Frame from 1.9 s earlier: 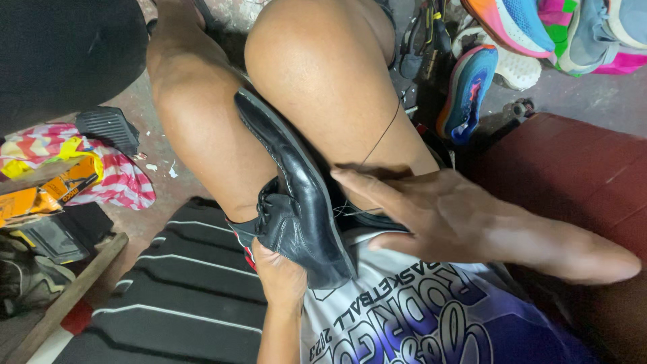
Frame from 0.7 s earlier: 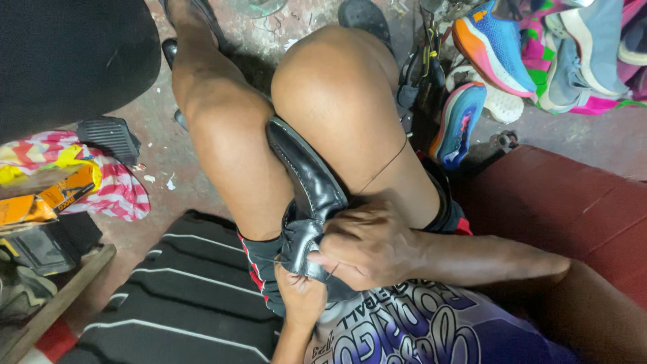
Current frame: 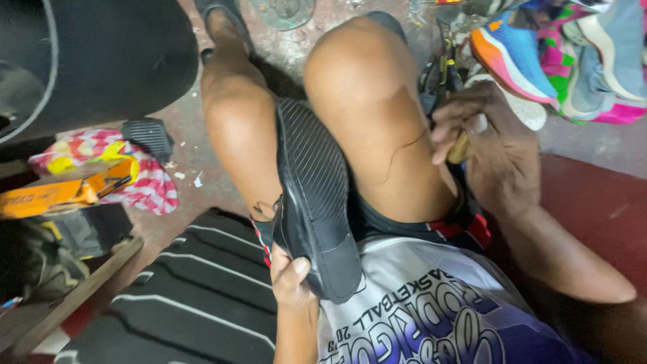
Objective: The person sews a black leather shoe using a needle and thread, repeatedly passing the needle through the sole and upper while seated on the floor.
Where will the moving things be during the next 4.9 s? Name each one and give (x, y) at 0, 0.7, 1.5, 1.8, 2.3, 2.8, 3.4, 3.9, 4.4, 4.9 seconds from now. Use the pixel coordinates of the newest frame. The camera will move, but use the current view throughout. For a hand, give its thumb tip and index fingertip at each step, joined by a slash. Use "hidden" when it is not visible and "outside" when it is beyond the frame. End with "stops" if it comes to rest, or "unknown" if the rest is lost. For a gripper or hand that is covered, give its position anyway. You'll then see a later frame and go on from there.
black leather dress shoe: (313, 200) (321, 201) (322, 188) (324, 188) (324, 188) (325, 182) (329, 187) (326, 190) (330, 192) (337, 183)
wooden-handled sewing awl: (458, 148) (320, 228) (356, 200) (354, 201) (349, 201) (348, 198) (357, 198) (355, 200) (360, 202) (376, 192)
black sewing thread: (396, 154) (423, 161) (392, 152) (392, 152) (392, 152) (392, 152) (392, 152) (392, 152) (392, 152) hidden
left hand: (302, 264)/(311, 219) (297, 270)/(307, 211) (349, 245)/(339, 233) (355, 253)/(343, 240) (356, 256)/(343, 243) (352, 249)/(340, 236) (362, 254)/(345, 239) (363, 250)/(347, 230) (365, 247)/(350, 234) (375, 236)/(347, 258)
right hand: (481, 112)/(447, 104) (351, 236)/(329, 222) (382, 206)/(361, 196) (386, 208)/(360, 195) (368, 206)/(358, 197) (364, 196)/(360, 196) (368, 202)/(353, 196) (374, 203)/(358, 202) (384, 217)/(369, 204) (378, 202)/(376, 199)

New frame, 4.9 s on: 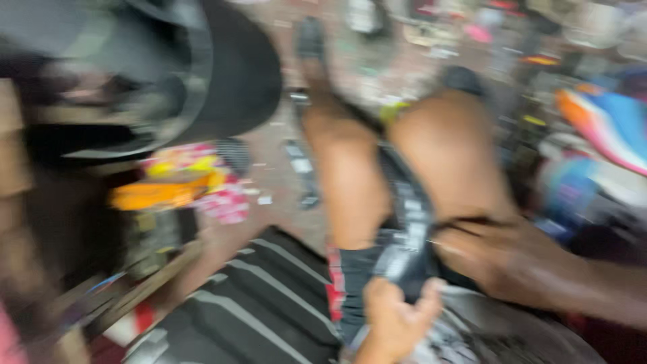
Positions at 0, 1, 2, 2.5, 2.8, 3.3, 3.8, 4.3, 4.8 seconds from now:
black leather dress shoe: (407, 222) (432, 226) (420, 238) (436, 229) (448, 236) (436, 234) (422, 253) (414, 233) (415, 230)
wooden-handled sewing awl: (447, 239) (464, 229) (455, 233) (480, 231) (474, 237) (465, 248) (455, 259) (437, 235) (441, 228)
black sewing thread: hidden hidden hidden hidden hidden hidden (483, 199) (487, 190) (470, 191)
left hand: (438, 282)/(406, 297) (458, 289)/(439, 263) (452, 293)/(434, 264) (338, 288)/(355, 297) (356, 284)/(336, 264) (347, 302)/(356, 302) (399, 265)/(401, 249) (394, 259)/(395, 246) (394, 253)/(395, 243)
right hand: (455, 249)/(452, 246) (467, 223)/(460, 227) (460, 235)/(454, 233) (484, 235)/(476, 239) (502, 243)/(492, 248) (484, 249)/(471, 250) (465, 258)/(450, 258) (461, 249)/(441, 236) (464, 241)/(448, 235)

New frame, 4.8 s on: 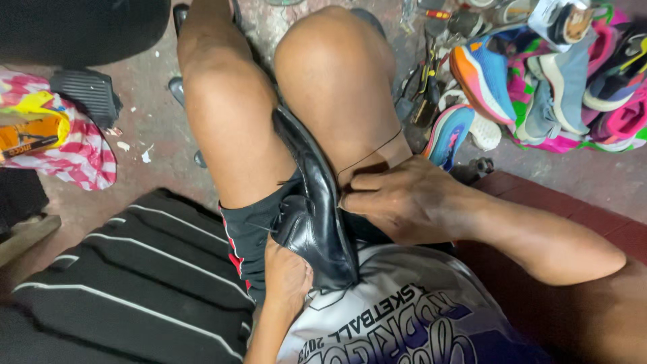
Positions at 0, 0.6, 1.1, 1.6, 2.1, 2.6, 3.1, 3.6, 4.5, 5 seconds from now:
black leather dress shoe: (315, 204) (305, 193) (309, 195) (319, 183) (319, 183) (319, 183) (337, 165) (327, 186) (315, 196) (314, 189)
wooden-handled sewing awl: (341, 206) (329, 195) (340, 208) (350, 220) (361, 233) (348, 221) (424, 216) (408, 205) (383, 188) (362, 195)
black sewing thread: (369, 155) (360, 148) (362, 153) (355, 155) (373, 143) (403, 154) (420, 157) (374, 160) (366, 173) (382, 139)
left hand: (297, 231)/(297, 218) (299, 227)/(296, 213) (297, 230)/(293, 221) (254, 253)/(250, 240) (330, 218)/(330, 210) (221, 230)/(215, 190) (333, 241)/(325, 174) (355, 245)/(310, 176) (269, 260)/(270, 239) (299, 228)/(307, 231)
right hand: (366, 217)/(348, 213) (359, 218)/(334, 201) (345, 212)/(373, 201) (382, 214)/(407, 196) (375, 266)/(362, 224) (353, 222)/(348, 201) (388, 226)/(387, 219) (479, 84)/(482, 79) (386, 191)/(363, 160) (322, 239)/(325, 155)

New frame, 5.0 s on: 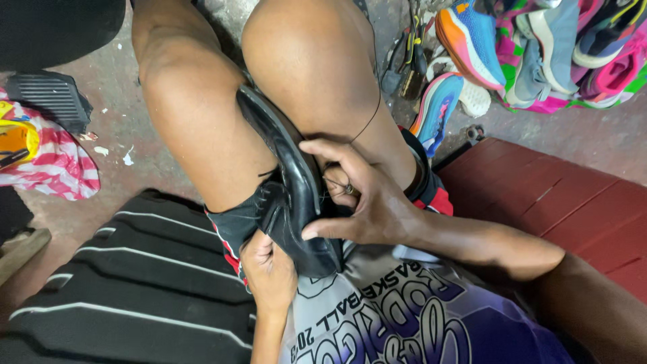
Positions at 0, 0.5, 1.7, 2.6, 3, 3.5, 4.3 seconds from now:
black leather dress shoe: (293, 187) (291, 185) (295, 193) (291, 202) (281, 192) (282, 197) (276, 197)
wooden-handled sewing awl: (346, 188) (343, 191) (353, 186) hidden hidden (421, 152) (288, 228)
black sewing thread: (364, 126) (367, 123) (364, 121) (374, 102) (353, 121) (355, 168) (362, 126)
left hand: (287, 225)/(295, 226) (234, 268)/(237, 296) (290, 219)/(290, 208) (284, 237)/(284, 217) (295, 242)/(295, 236) (288, 251)/(281, 221) (266, 272)/(264, 223)
right hand: (308, 236)/(304, 148) (308, 229)/(302, 144) (318, 235)/(303, 145) (355, 189)/(358, 199) (291, 240)/(314, 226) (435, 132)/(411, 118) (323, 236)/(296, 222)

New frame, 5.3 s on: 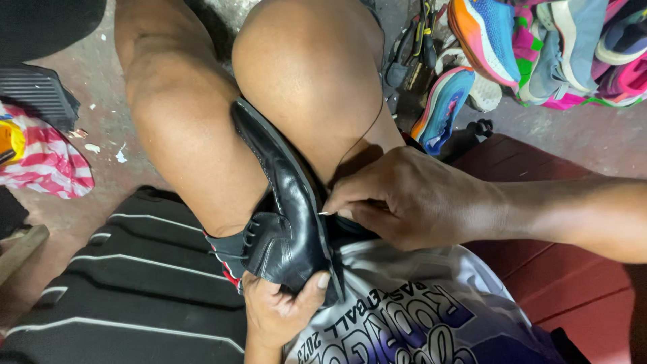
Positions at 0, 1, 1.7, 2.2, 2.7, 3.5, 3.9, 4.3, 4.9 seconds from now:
black leather dress shoe: (291, 204) (294, 203) (287, 200) (284, 197) (315, 196) (321, 187) (318, 193) (302, 208) (294, 215)
wooden-handled sewing awl: (330, 212) (327, 212) (322, 207) (343, 200) (360, 195) (382, 181) (365, 188) (341, 205) (337, 222)
black sewing thread: (364, 133) (364, 133) hidden hidden hidden (376, 137) (378, 147) (380, 128) (386, 125)
left hand: (327, 272)/(309, 249) (342, 283)/(320, 265) (335, 276)/(313, 264) (334, 275)/(313, 262) (217, 277)/(229, 280) (255, 268)/(228, 251) (235, 311)/(237, 298) (284, 257)/(299, 252) (280, 239)/(276, 223)
right hand: (356, 215)/(339, 213) (362, 221)/(340, 201) (340, 210)/(339, 212) (336, 210)/(317, 200) (365, 198)/(365, 191) (374, 190)/(375, 181) (366, 191)/(363, 182) (357, 208)/(344, 202) (356, 228)/(345, 220)

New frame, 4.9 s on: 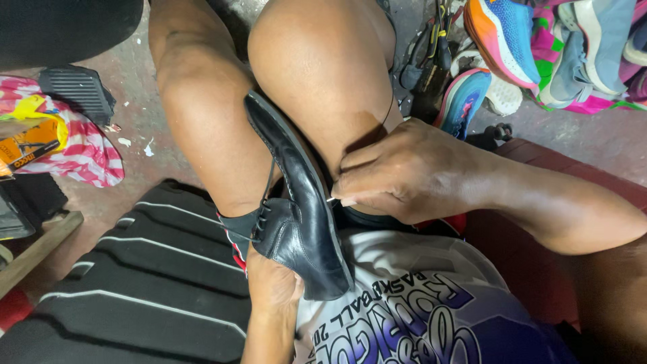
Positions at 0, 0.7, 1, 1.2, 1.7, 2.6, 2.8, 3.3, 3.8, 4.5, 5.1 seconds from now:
black leather dress shoe: (301, 202) (301, 198) (300, 202) (301, 206) (299, 166) (297, 154) (313, 157) (287, 173) (304, 215) (303, 205) (309, 200)
wooden-handled sewing awl: (335, 198) (336, 197) (351, 187) (356, 191) (375, 204) (342, 218) (350, 213) (373, 200) (395, 187) (362, 197) (368, 189)
black sewing thread: (387, 113) (380, 126) (344, 191) (360, 180) (374, 195) (397, 139) (390, 146) (371, 163) (354, 180) (378, 142) (385, 159)
left hand: (287, 224)/(284, 209) (288, 223)/(281, 211) (283, 226)/(275, 213) (274, 251)/(279, 239) (363, 217)/(360, 202) (379, 239)/(344, 157) (395, 250)/(357, 168) (370, 259)/(323, 190) (277, 274)/(275, 268) (283, 240)/(295, 239) (304, 244)/(292, 238)
right hand: (352, 204)/(342, 197) (342, 218)/(354, 195) (365, 180)/(398, 171) (392, 171)/(431, 154) (386, 217)/(418, 189) (360, 222)/(351, 203) (339, 206)/(327, 185) (314, 196)/(293, 158) (392, 175)/(360, 150) (322, 248)/(314, 156) (335, 228)/(333, 140)

